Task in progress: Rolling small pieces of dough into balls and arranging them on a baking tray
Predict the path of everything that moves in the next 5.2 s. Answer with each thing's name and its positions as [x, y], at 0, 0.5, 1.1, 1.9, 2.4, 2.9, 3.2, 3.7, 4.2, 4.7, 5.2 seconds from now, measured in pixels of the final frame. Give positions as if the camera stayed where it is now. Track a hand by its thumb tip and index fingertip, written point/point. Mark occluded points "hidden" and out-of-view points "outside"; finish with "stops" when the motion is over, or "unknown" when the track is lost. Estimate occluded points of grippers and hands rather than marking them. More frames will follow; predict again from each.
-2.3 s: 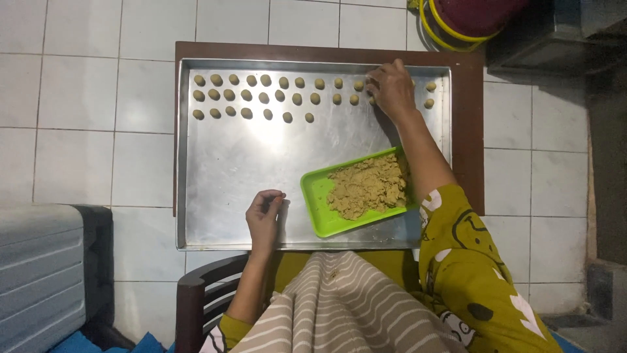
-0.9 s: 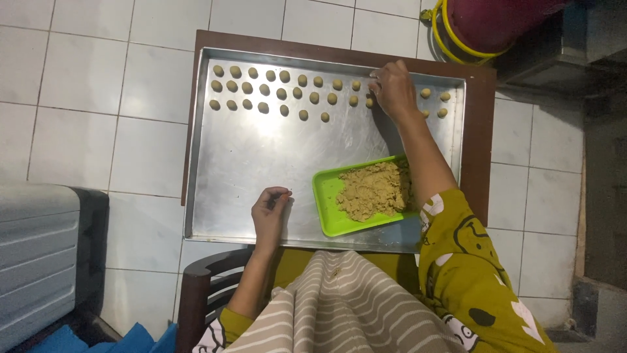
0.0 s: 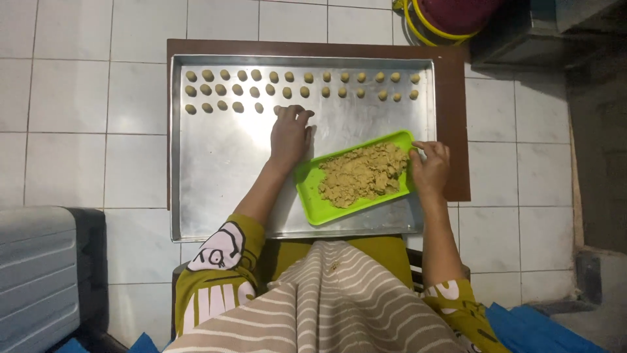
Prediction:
left hand: [309, 129]/[311, 115] [316, 158]/[317, 144] [278, 193]/[277, 186] [278, 196]/[277, 192] [276, 192]/[276, 187] [262, 198]/[262, 193] [263, 198]/[263, 193] [268, 197]/[269, 193] [267, 207]/[268, 202] [302, 207]/[301, 198] [345, 198]/[345, 179]
right hand: [412, 152]/[413, 145] [387, 103]/[390, 92] [397, 102]/[398, 94] [403, 91]/[407, 85] [292, 104]/[290, 94] [269, 118]/[271, 113] [277, 116]/[276, 103] [290, 118]/[287, 109] [275, 116]/[275, 109] [381, 145]/[378, 145] [377, 171]/[376, 161]

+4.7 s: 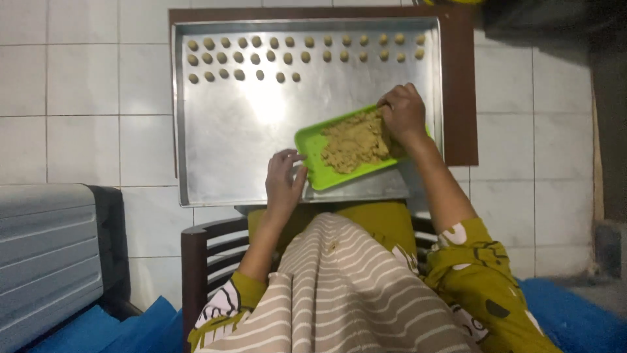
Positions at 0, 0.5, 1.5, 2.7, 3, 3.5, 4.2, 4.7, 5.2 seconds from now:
left hand: [304, 167]/[304, 158] [348, 160]/[348, 140] [345, 140]/[344, 129] [343, 121]/[360, 116] [343, 123]/[357, 114] [340, 118]/[381, 106] [351, 116]/[401, 109] [335, 116]/[365, 88] [351, 133]/[386, 118]
right hand: [385, 106]/[381, 106] [381, 134]/[380, 123] [370, 135]/[365, 130] [356, 151]/[354, 133] [351, 146]/[350, 144] [360, 129]/[360, 99] [379, 145]/[366, 95] [355, 180]/[341, 119] [373, 160]/[350, 105]

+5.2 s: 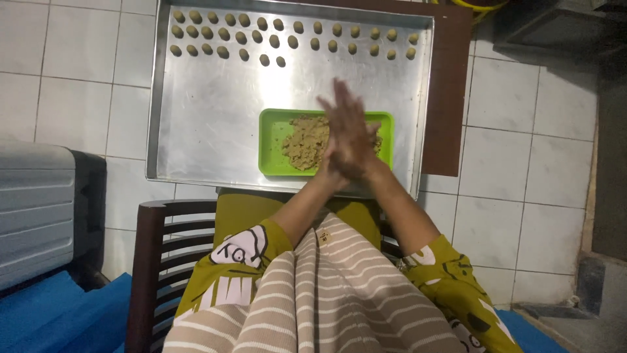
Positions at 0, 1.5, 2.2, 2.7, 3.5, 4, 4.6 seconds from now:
left hand: [313, 123]/[354, 113] [321, 137]/[351, 100] [330, 107]/[377, 115] [292, 91]/[341, 85] [301, 106]/[342, 90] [325, 99]/[375, 124] [303, 138]/[315, 107]
right hand: [328, 154]/[315, 94] [327, 154]/[325, 91] [334, 149]/[339, 86] [316, 170]/[315, 99] [318, 163]/[319, 97] [332, 154]/[332, 92] [311, 166]/[307, 109]

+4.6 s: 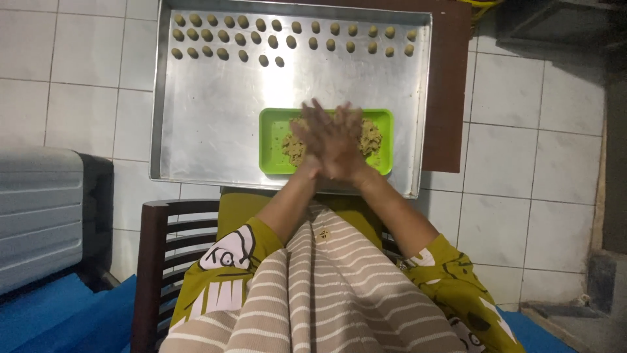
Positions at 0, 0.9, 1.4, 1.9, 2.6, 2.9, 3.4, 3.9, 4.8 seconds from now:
small dough ball: hidden hidden [320, 138] [324, 138] [328, 139] [325, 132] [329, 130] [313, 99] [296, 67]
left hand: [302, 138]/[313, 107] [305, 116]/[355, 118] [287, 113]/[331, 107] [289, 103]/[326, 93] [301, 119]/[336, 114] [297, 112]/[324, 106] [332, 127]/[336, 130] [319, 104]/[313, 95] [297, 67]/[292, 61]
right hand: [310, 166]/[306, 109] [326, 136]/[332, 84] [320, 138]/[318, 131] [294, 165]/[292, 118] [319, 147]/[319, 106] [318, 140]/[321, 123] [326, 134]/[330, 123] [325, 128]/[333, 111] [333, 125]/[334, 119]

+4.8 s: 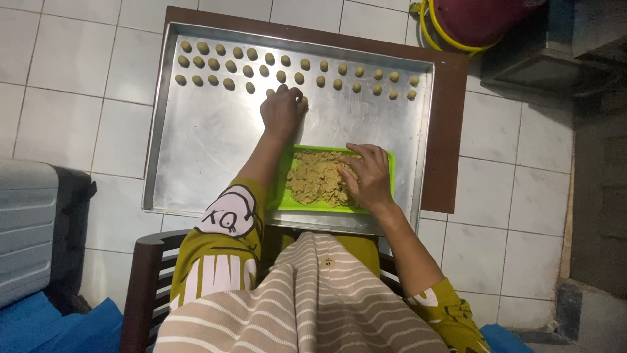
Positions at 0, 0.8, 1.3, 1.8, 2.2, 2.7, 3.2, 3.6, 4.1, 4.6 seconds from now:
small dough ball: hidden hidden hidden [352, 160] [345, 167] [343, 172] [337, 174] [339, 174] [344, 168] [341, 175]
left hand: [304, 103]/[299, 97] [306, 109]/[298, 86] [324, 176]/[328, 165] [333, 168]/[339, 155] [346, 162]/[342, 161] [344, 172]/[342, 166] [337, 171]/[338, 168] [336, 171]/[339, 168] [339, 169]/[343, 163] [343, 167]/[347, 164]

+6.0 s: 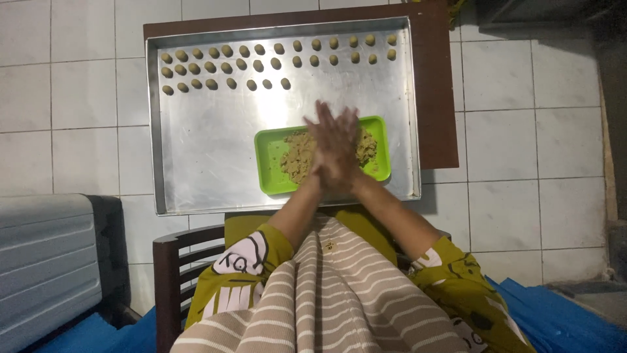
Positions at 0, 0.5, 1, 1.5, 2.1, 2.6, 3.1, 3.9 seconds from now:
left hand: [324, 126]/[357, 119] [339, 137]/[364, 127] [305, 105]/[343, 103] [309, 177]/[309, 119] [295, 100]/[329, 124] [315, 129]/[340, 108] [319, 129]/[352, 114] [298, 108]/[344, 96]
right hand: [307, 168]/[300, 116] [341, 143]/[340, 92] [338, 150]/[333, 95] [331, 158]/[319, 100] [316, 166]/[311, 111] [318, 171]/[314, 106] [334, 155]/[334, 97] [319, 161]/[315, 107]

